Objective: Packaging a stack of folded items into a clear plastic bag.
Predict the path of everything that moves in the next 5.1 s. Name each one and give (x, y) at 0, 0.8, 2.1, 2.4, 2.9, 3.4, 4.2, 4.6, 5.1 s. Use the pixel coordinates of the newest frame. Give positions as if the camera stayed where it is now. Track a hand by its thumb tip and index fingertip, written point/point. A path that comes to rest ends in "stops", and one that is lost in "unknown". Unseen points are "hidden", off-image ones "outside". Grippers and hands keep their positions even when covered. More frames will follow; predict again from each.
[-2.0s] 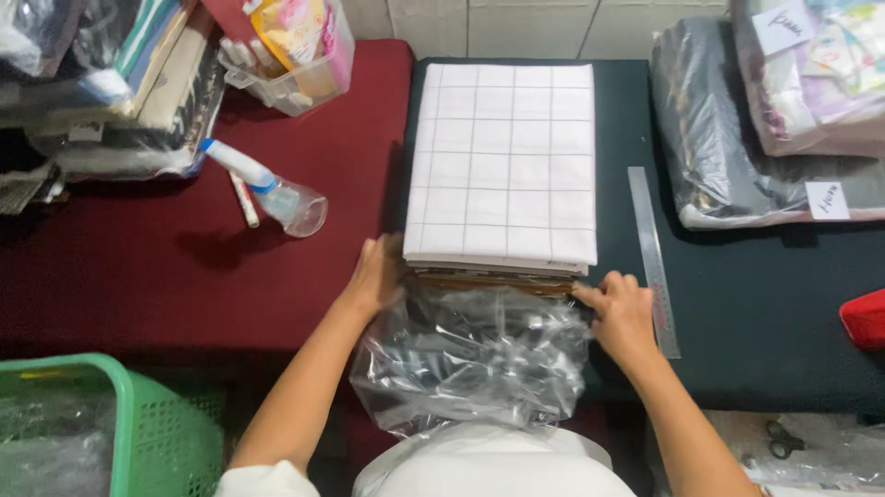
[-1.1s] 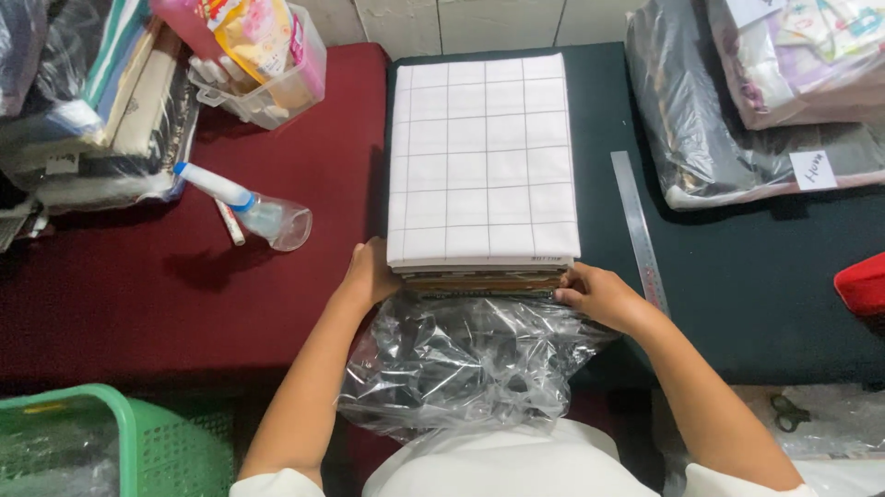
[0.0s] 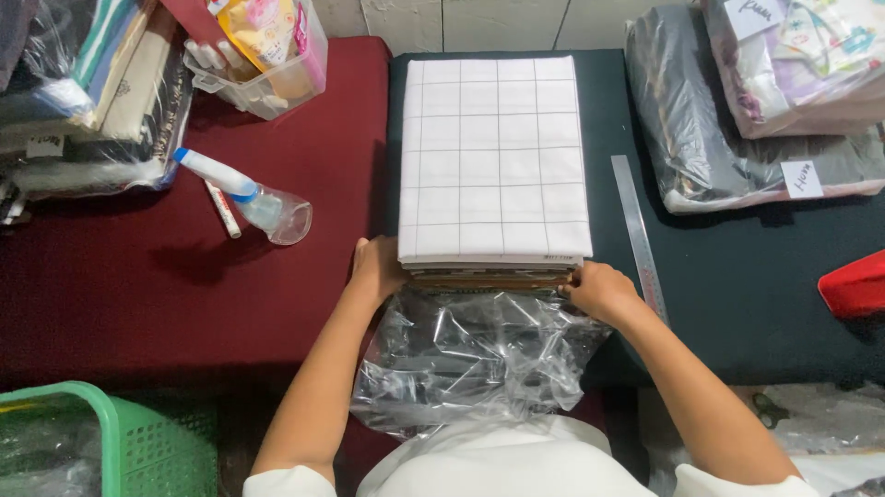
clear plastic bag: (474, 359) (474, 363) (490, 341) (491, 341) (495, 337) (496, 343) (512, 359) (480, 384) (491, 376)
left hand: (408, 270)/(407, 256) (407, 271)/(407, 261) (543, 351)/(548, 302) (549, 352)/(552, 305) (543, 346)/(548, 307) (550, 356)/(550, 305) (523, 351)/(547, 332) (431, 348)/(420, 333) (399, 312)/(388, 289)
right hand: (566, 291)/(574, 288) (567, 307)/(569, 297) (563, 269)/(561, 268) (571, 251)/(563, 260) (563, 240)/(554, 255) (564, 238)/(549, 251) (563, 326)/(563, 313) (563, 376)/(562, 375) (589, 343)/(583, 328)

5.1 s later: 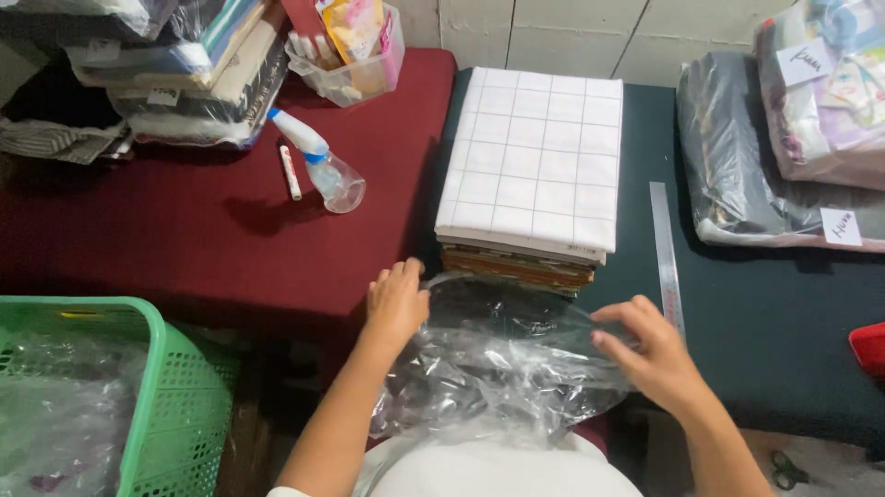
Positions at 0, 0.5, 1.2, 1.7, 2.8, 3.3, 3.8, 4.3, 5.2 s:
clear plastic bag: (501, 362) (496, 374) (489, 371) (489, 365) (483, 371) (488, 367) (498, 363) (502, 346) (503, 342)
left hand: (424, 291)/(417, 268) (415, 307)/(425, 270) (443, 297)/(431, 298) (431, 295)/(454, 289) (430, 289)/(453, 282) (429, 272)/(434, 265) (444, 259)/(444, 250) (460, 228)/(438, 205) (427, 278)/(430, 275)
right hand: (599, 343)/(596, 327) (597, 314)/(604, 320) (569, 323)/(579, 334) (581, 326)/(585, 324) (598, 334)/(570, 312) (604, 311)/(591, 301) (596, 298)/(601, 295) (600, 258)/(606, 255) (602, 316)/(613, 310)

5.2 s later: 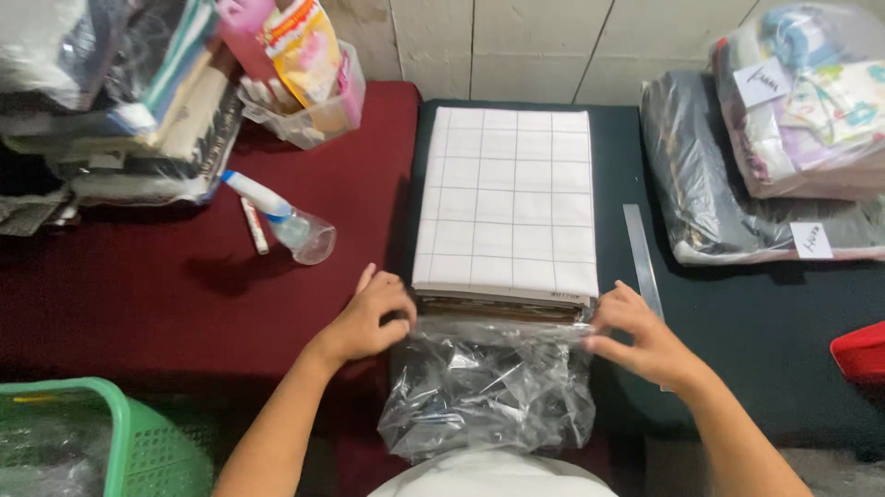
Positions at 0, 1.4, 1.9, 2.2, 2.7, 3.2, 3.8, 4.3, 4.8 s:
clear plastic bag: (489, 387) (493, 344) (496, 323) (501, 309) (510, 299) (512, 287) (509, 282) (503, 272) (504, 247)
left hand: (405, 326)/(409, 322) (417, 256)/(425, 250) (414, 216)/(428, 224) (426, 186)/(429, 205) (426, 175)/(431, 187) (431, 170)/(436, 163) (415, 146)/(430, 158) (438, 133)/(446, 159) (410, 184)/(407, 174)
right hand: (586, 349)/(596, 341) (577, 286)/(575, 260) (584, 233)/(589, 236) (568, 219)/(579, 212) (567, 197)/(577, 190) (591, 188)/(582, 187) (588, 182)/(584, 174) (580, 164)/(568, 164) (597, 202)/(595, 198)

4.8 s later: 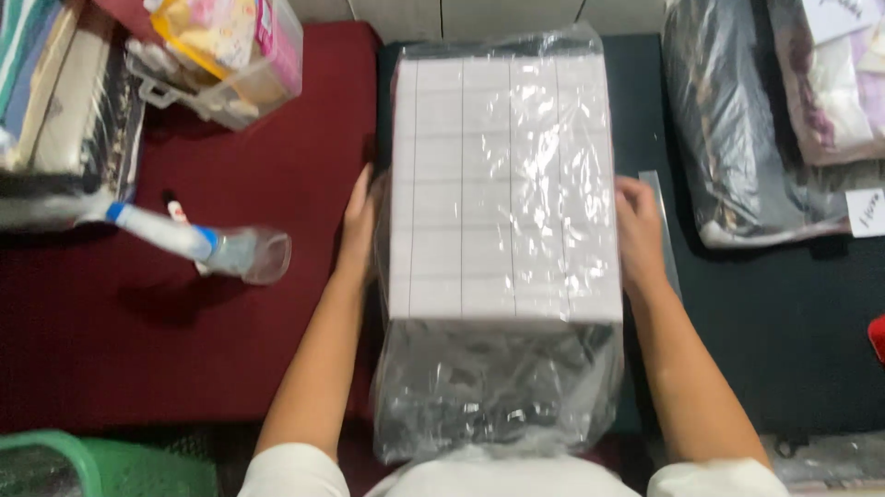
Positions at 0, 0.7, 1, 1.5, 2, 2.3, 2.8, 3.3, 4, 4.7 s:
clear plastic bag: (501, 255) (499, 302) (499, 316) (495, 309) (501, 301) (493, 299) (490, 280) (499, 255) (510, 260) (515, 265)
stack of folded cloths with white checked top: (503, 191) (503, 191) (503, 191) (503, 191) (503, 191) (503, 191) (493, 201) (502, 182) (516, 193) (552, 245)
left hand: (378, 187)/(375, 168) (380, 430)/(379, 384) (385, 433)/(381, 386) (392, 437)/(393, 400) (357, 413)/(365, 385) (362, 290)/(388, 277) (378, 180)/(420, 184) (375, 125)/(405, 138) (363, 340)/(417, 325) (289, 242)/(337, 224)
right hand: (614, 195)/(610, 186) (638, 417)/(639, 377) (623, 423)/(641, 406) (551, 456)/(566, 428) (633, 475)/(644, 479) (615, 307)/(594, 282) (587, 187)/(551, 180) (592, 124)/(573, 123) (568, 99)/(549, 103) (677, 262)/(666, 255)

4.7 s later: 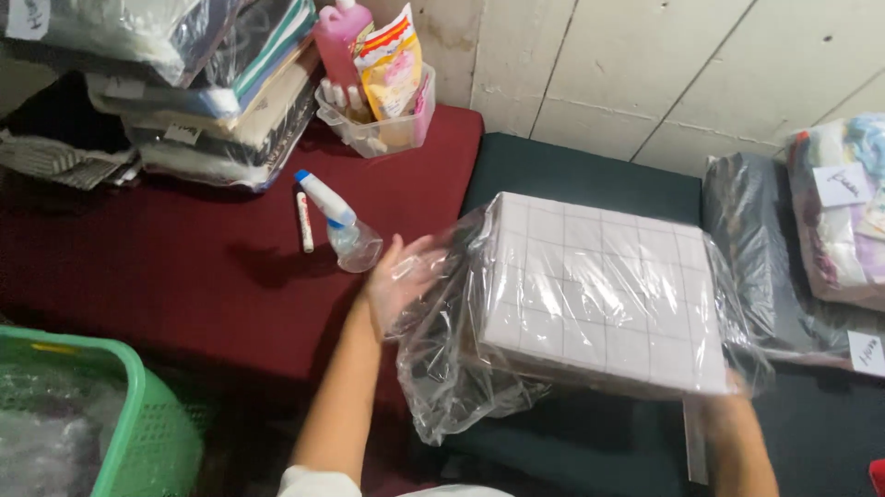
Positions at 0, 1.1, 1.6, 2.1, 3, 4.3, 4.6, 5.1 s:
clear plastic bag: (560, 311) (558, 288) (566, 295) (567, 292) (565, 286) (560, 300) (570, 319) (567, 308)
stack of folded cloths with white checked top: (602, 293) (585, 301) (574, 314) (572, 307) (573, 302) (585, 278) (585, 286) (579, 267)
left hand: (393, 240)/(428, 239) (452, 275)/(469, 276) (478, 256)/(496, 259) (458, 321)/(476, 291) (456, 378)/(446, 344) (553, 422)/(547, 404) (456, 490)/(439, 470) (432, 399)/(429, 368)
right hand: (699, 346)/(688, 341) (667, 313)/(645, 302) (676, 362)/(659, 347) (656, 383)/(620, 352) (619, 453)/(617, 445) (576, 484)/(573, 486) (535, 464)/(527, 449) (492, 376)/(480, 348)

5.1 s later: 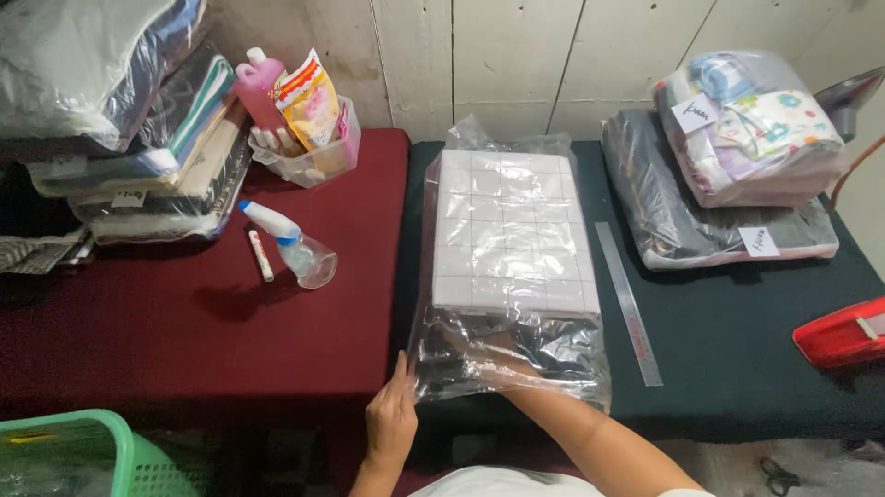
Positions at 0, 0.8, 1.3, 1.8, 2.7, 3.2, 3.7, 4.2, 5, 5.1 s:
clear plastic bag: (509, 273) (507, 272) (503, 272) (507, 274) (501, 267) (503, 266) (508, 270) (506, 256) (489, 283) (489, 283)
stack of folded cloths with white checked top: (512, 237) (514, 223) (514, 217) (516, 199) (507, 183) (507, 181) (523, 182) stops
left hand: (410, 380)/(401, 352) (451, 429)/(442, 409) (480, 389)/(457, 334) (479, 393)/(458, 338) (480, 394)/(457, 343) (481, 395)/(462, 345) (434, 396)/(393, 360) (383, 370)/(381, 349) (338, 276)/(358, 253) (373, 237)/(392, 230)
right hand: (462, 353)/(447, 331) (489, 329)/(490, 325) (470, 305)/(487, 298) (476, 287)/(483, 282) (477, 273)/(486, 277) (476, 276)/(480, 269) (570, 400)/(604, 401) (611, 368)/(627, 353) (666, 273)/(636, 255) (633, 239)/(602, 232)

